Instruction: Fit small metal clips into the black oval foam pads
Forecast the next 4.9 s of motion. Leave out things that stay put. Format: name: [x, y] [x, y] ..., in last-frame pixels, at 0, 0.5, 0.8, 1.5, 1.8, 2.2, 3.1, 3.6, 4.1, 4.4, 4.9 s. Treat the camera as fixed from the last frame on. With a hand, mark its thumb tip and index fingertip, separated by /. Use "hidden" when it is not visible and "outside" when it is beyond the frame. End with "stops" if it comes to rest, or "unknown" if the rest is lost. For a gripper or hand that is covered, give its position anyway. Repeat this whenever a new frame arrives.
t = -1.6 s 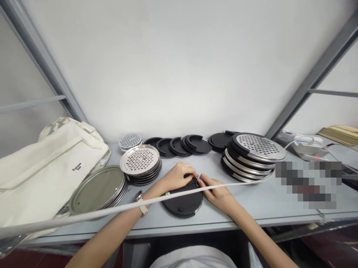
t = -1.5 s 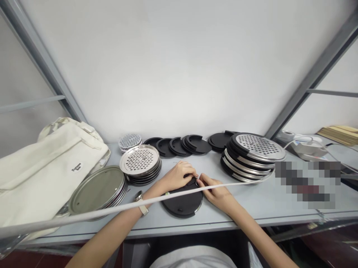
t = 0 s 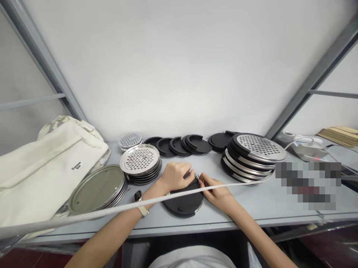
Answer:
left hand: [193, 172]/[189, 175] [196, 184]/[189, 183] [196, 184]/[192, 181] [197, 183]/[196, 180] [197, 183]/[196, 181] [198, 184]/[196, 182] [198, 184]/[199, 182] [198, 184]/[199, 184] [197, 183]/[197, 184] [196, 183]/[199, 179] [196, 182]/[203, 175]
right hand: [200, 183]/[201, 186] [204, 178]/[205, 182] [202, 181]/[201, 185] [201, 182]/[199, 183] [201, 183]/[196, 181] [201, 183]/[197, 183] [202, 187]/[198, 185] [201, 186]/[198, 186] [201, 186]/[200, 188] [202, 184]/[199, 186] [202, 180]/[204, 188]

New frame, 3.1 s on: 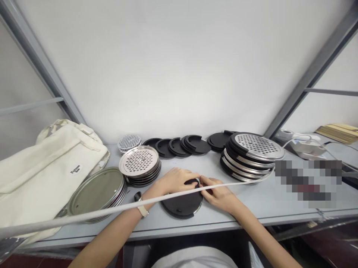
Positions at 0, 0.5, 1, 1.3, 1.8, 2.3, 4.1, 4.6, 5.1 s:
left hand: [197, 184]/[198, 182] [197, 184]/[198, 184] [196, 184]/[196, 184] [195, 184]/[198, 180] [196, 183]/[202, 175] [196, 183]/[198, 180] [195, 183]/[197, 184] stops
right hand: [201, 187]/[197, 185] [201, 187]/[198, 187] [201, 186]/[199, 189] [201, 184]/[198, 186] [201, 180]/[203, 189] [199, 182]/[195, 186] unknown

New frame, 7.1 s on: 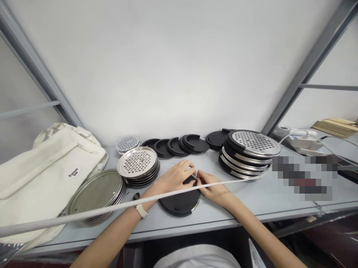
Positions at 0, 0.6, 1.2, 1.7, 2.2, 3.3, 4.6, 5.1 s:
right hand: [197, 181]/[200, 184] [196, 181]/[200, 185] [197, 182]/[199, 184] [197, 182]/[195, 182] [196, 181]/[193, 180] [198, 178]/[199, 180] [196, 178]/[200, 184] [197, 179]/[199, 184]

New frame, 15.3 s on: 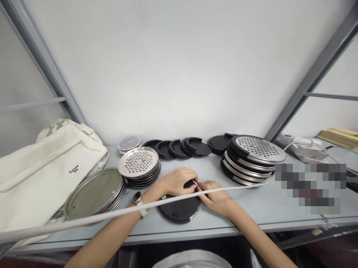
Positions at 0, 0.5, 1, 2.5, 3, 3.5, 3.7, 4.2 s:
round black pad with green sticker: [179, 200] [178, 199] [180, 200] [185, 204] stops
small metal clip: [196, 184] [198, 185] [196, 180] [193, 175] stops
left hand: [195, 186]/[198, 185] [192, 191]/[188, 182] [190, 189]/[183, 189] [187, 175]/[191, 179] [192, 173]/[194, 174] stops
right hand: [198, 189]/[199, 193] [198, 187]/[198, 190] [199, 183]/[201, 191] [197, 176]/[197, 185] [197, 176]/[198, 185] [201, 177]/[201, 176] [198, 180]/[197, 177] [190, 191]/[192, 177]

